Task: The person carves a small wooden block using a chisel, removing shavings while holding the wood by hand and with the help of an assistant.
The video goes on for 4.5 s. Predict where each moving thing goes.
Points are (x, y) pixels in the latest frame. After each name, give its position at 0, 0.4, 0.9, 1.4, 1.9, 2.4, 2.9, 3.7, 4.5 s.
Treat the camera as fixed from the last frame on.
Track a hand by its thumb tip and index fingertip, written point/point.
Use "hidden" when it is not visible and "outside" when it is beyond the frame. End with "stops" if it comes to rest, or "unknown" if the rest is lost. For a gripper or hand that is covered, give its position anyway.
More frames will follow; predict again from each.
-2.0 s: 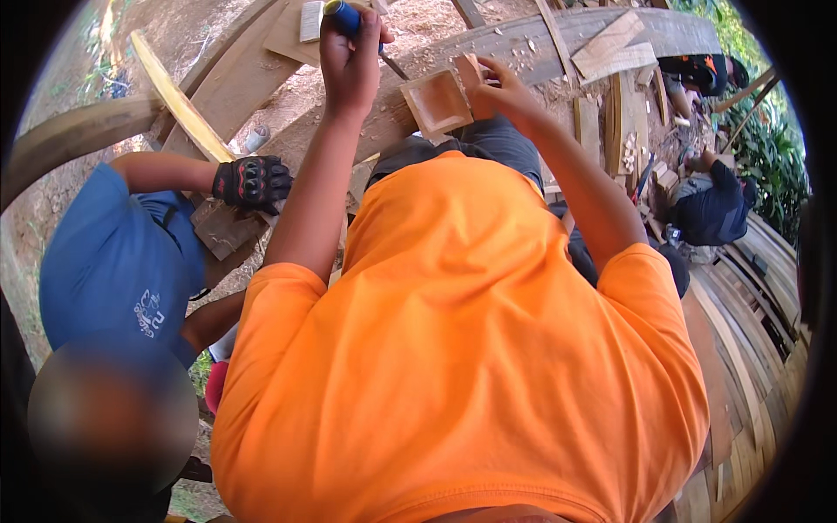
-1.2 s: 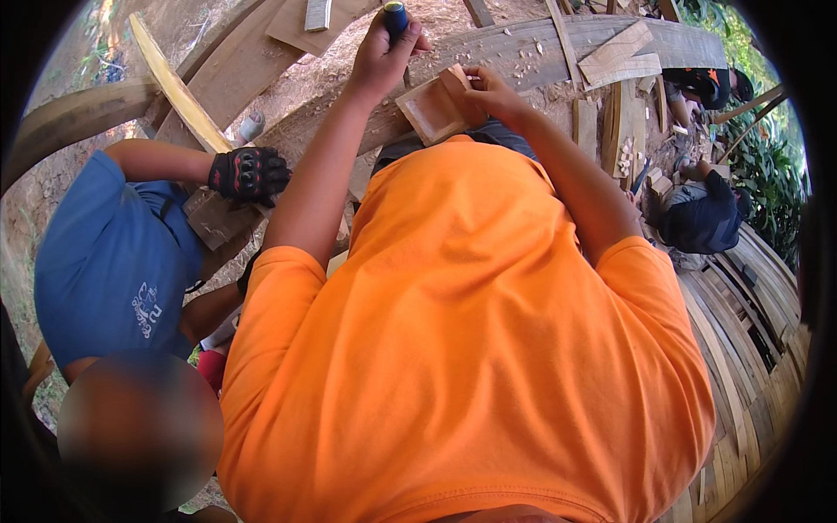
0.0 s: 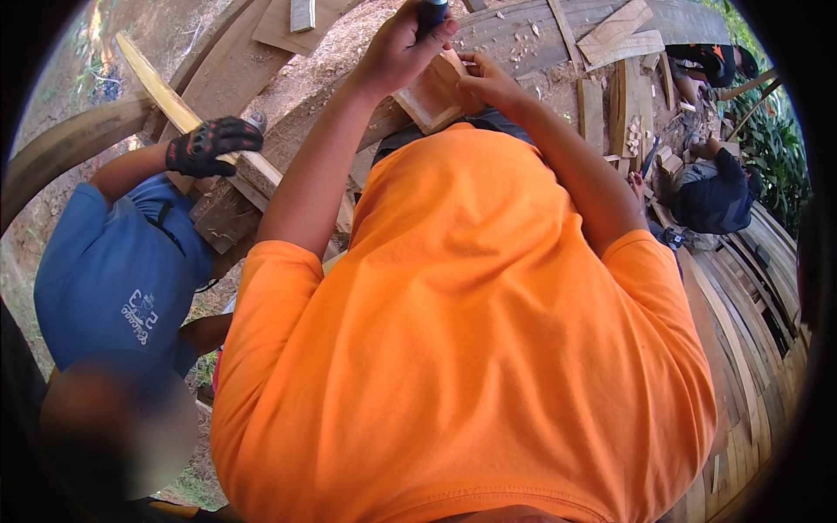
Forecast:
blue-handled chisel: (432, 16) (462, 47) (461, 49) (472, 43) (483, 47) (476, 40) (483, 40) (453, 44) (437, 31)
small reddish-brown wood block: (454, 69) (465, 85) (475, 94) (481, 100) (606, 70) (534, 30) (517, 20) (467, 21) (452, 5)
left hand: (452, 25)/(446, 20) (476, 63)/(473, 53) (476, 59)/(473, 51) (490, 56)/(483, 52) (502, 66)/(492, 56) (497, 54)/(487, 48) (507, 51)/(498, 42) (475, 52)/(468, 46) (460, 39)/(454, 37)
right hand: (458, 82)/(454, 60) (464, 97)/(460, 74) (473, 113)/(480, 83) (482, 121)/(486, 90) (579, 59)/(596, 14) (546, 22)/outside (540, 8)/outside (497, 21)/outside outside

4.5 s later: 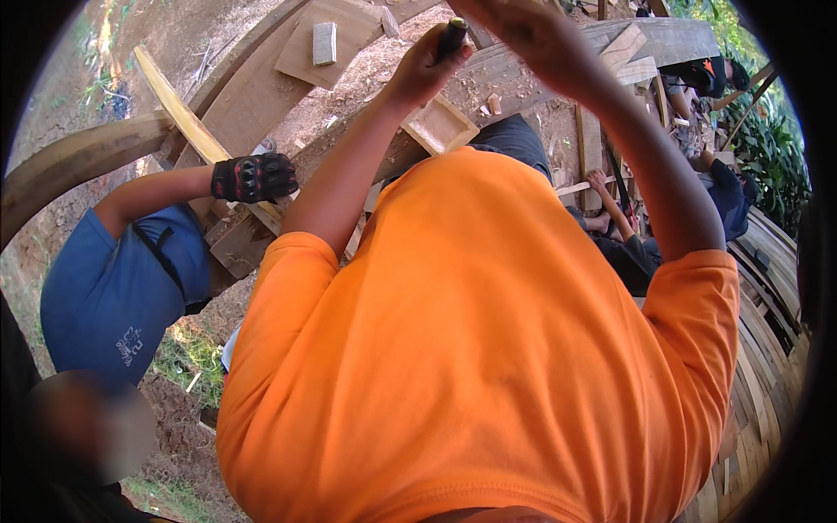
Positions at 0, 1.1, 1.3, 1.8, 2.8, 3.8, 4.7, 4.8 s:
blue-handled chisel: (450, 41) (458, 54) (474, 63) (477, 60) (483, 70) (483, 66) (474, 63) (484, 66)
square hollowed wooden block: (441, 127) (441, 127) (441, 127) (441, 127) (492, 146) (485, 143) (478, 141) (478, 141)
small reddish-brown wood block: (471, 8) hidden hidden (548, 78) (530, 111) (530, 111) (603, 68) hidden
left hand: (474, 49)/(466, 48) (482, 68)/(476, 60) (497, 73)/(490, 66) (507, 67)/(500, 71) (505, 76)/(496, 84) (507, 72)/(497, 76) (502, 75)/(487, 78) (510, 78)/(494, 81)
right hand: outside outside (516, 27)/outside (541, 85)/(542, 56) (501, 144)/(499, 120) (500, 140)/(501, 117) (595, 29)/outside (593, 31)/outside

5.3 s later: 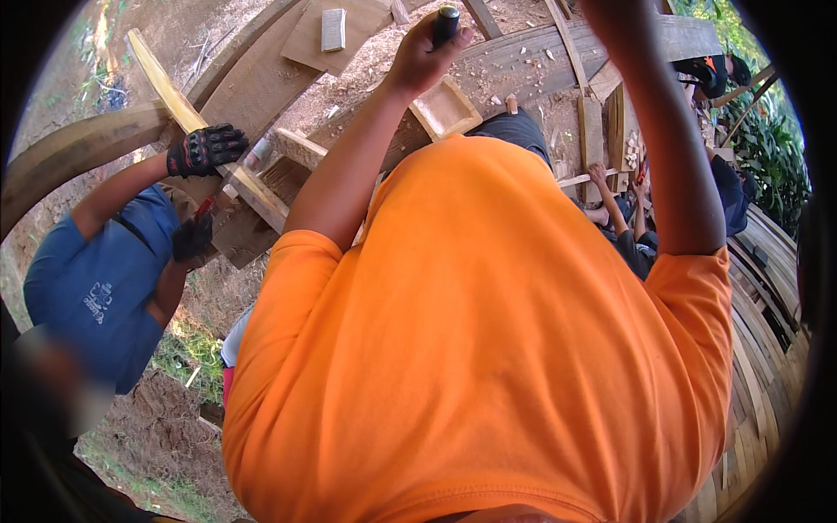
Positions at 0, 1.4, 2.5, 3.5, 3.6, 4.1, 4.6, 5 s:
blue-handled chisel: (445, 27) (355, 49) (377, 63) (316, 222) (319, 215) (430, 66) (441, 54) (457, 53)
long thick pale wood piece: (301, 149) (301, 149) (301, 149) (366, 122) (383, 112) (499, 73) (483, 77) (483, 77)
left hand: (478, 35)/(467, 39) (360, 27)/(356, 32) (402, 58)/(385, 52) (330, 191)/(318, 187) (335, 185)/(321, 178) (433, 46)/(428, 42) (460, 55)/(453, 49) (474, 57)/(469, 47)
right hand: outside (483, 95)/(489, 80) (467, 104)/(479, 95) (388, 147)/(392, 113) (398, 121)/(405, 96) (504, 114)/(497, 94) (487, 110)/(479, 101) (483, 109)/(479, 102)

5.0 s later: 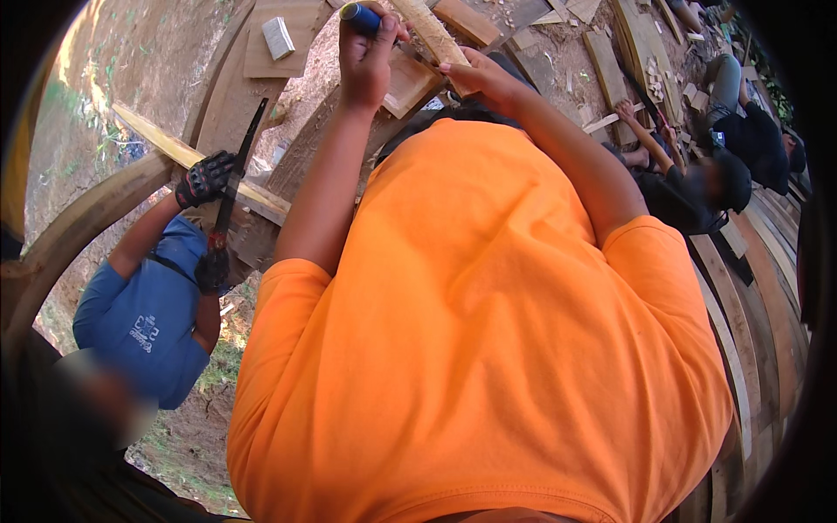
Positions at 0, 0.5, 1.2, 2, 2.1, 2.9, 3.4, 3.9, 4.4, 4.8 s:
blue-handled chisel: (370, 22) (374, 15) (350, 13) (370, 9) (382, 4) outside (398, 2) (396, 1) outside (386, 11)
long thick pale wood piece: (433, 34) (426, 28) outside outside outside outside outside outside outside outside
left hand: (389, 18)/(380, 11) (390, 17)/(387, 10) (367, 9)/(365, 10) (398, 2)/(394, 10) outside/(398, 6) outside outside/(412, 1) (427, 0)/outside outside outside/(403, 2)
right hand: (441, 66)/(440, 61) (437, 66)/(439, 62) (413, 20)/(418, 16) outside outside outside (517, 29)/outside (508, 23)/outside (504, 36)/outside (510, 44)/outside

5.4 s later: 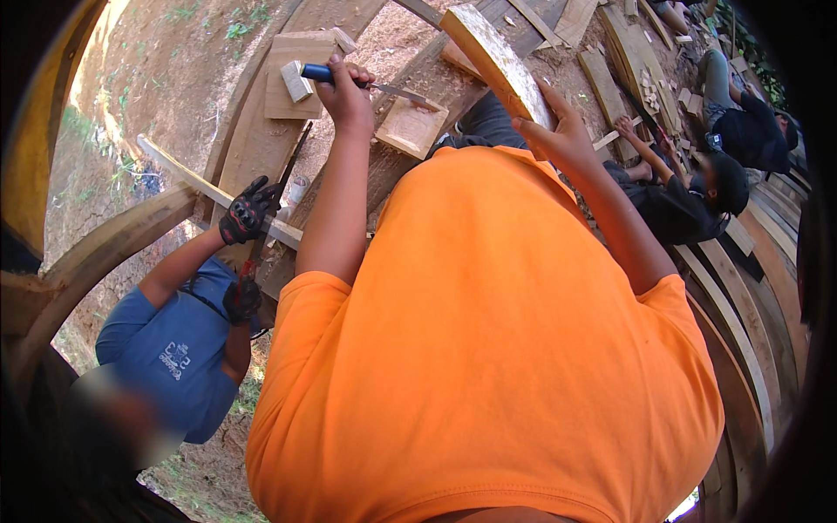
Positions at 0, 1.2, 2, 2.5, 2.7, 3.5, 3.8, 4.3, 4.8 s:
blue-handled chisel: (362, 84) (392, 54) (397, 53) (409, 55) (413, 51) (415, 54) (375, 57) (354, 95) (380, 123)
long thick pale wood piece: (497, 68) (490, 63) (481, 61) (503, 46) (478, 37) (500, 43) (519, 54) (498, 64) (483, 71)
left hand: (334, 57)/(339, 65) (418, 47)/(410, 54) (421, 47)/(414, 59) (434, 51)/(420, 58) (438, 50)/(424, 54) (441, 56)/(426, 56) (388, 41)/(385, 50) (317, 73)/(325, 80) (415, 116)/(415, 95)
right hand: (517, 121)/(530, 81) (512, 117)/(524, 70) (498, 116)/(513, 74) (514, 96)/(522, 37) (507, 97)/(515, 17) (521, 105)/(522, 27) (520, 99)/(534, 37) (513, 114)/(524, 71) (504, 119)/(515, 75)

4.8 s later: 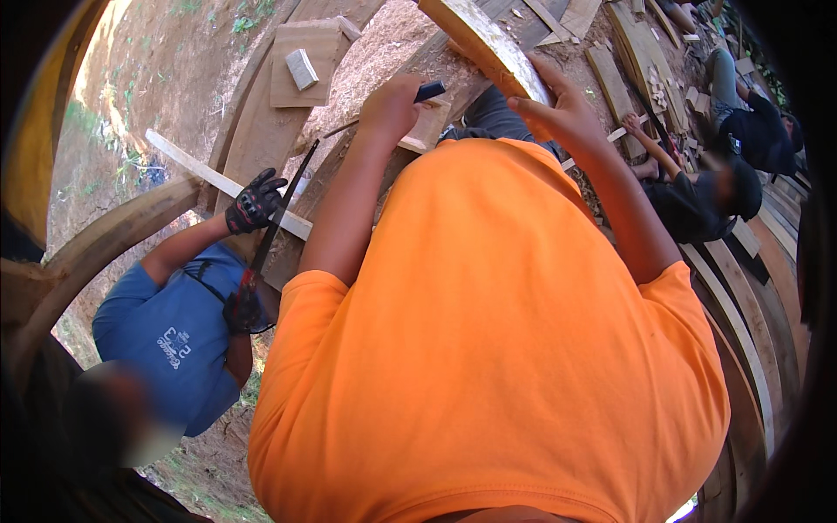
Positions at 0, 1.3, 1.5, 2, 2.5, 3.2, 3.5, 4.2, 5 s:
blue-handled chisel: (386, 109) (333, 80) (354, 56) (373, 59) (373, 59) (372, 63) (373, 70) (349, 56) (359, 59)
square hollowed wooden block: (426, 124) (424, 99) stops
long thick pale wood piece: (489, 55) (493, 62) (493, 60) (494, 57) (487, 60) (376, 26) (385, 45) (412, 46) (421, 80)
left hand: (421, 102)/(422, 81) (361, 58)/(355, 80) (384, 40)/(377, 62) (402, 44)/(392, 66) (404, 47)/(394, 70) (396, 48)/(393, 65) (394, 54)/(390, 70) (372, 38)/(377, 62) (381, 43)/(381, 68)
right hand: (511, 102)/(522, 60) (518, 114)/(525, 66) (519, 114)/(527, 67) (521, 114)/(527, 68) (518, 116)/(523, 67) (468, 78)/(441, 4) (466, 83)/(435, 13) (449, 86)/(443, 40) (448, 101)/(432, 61)

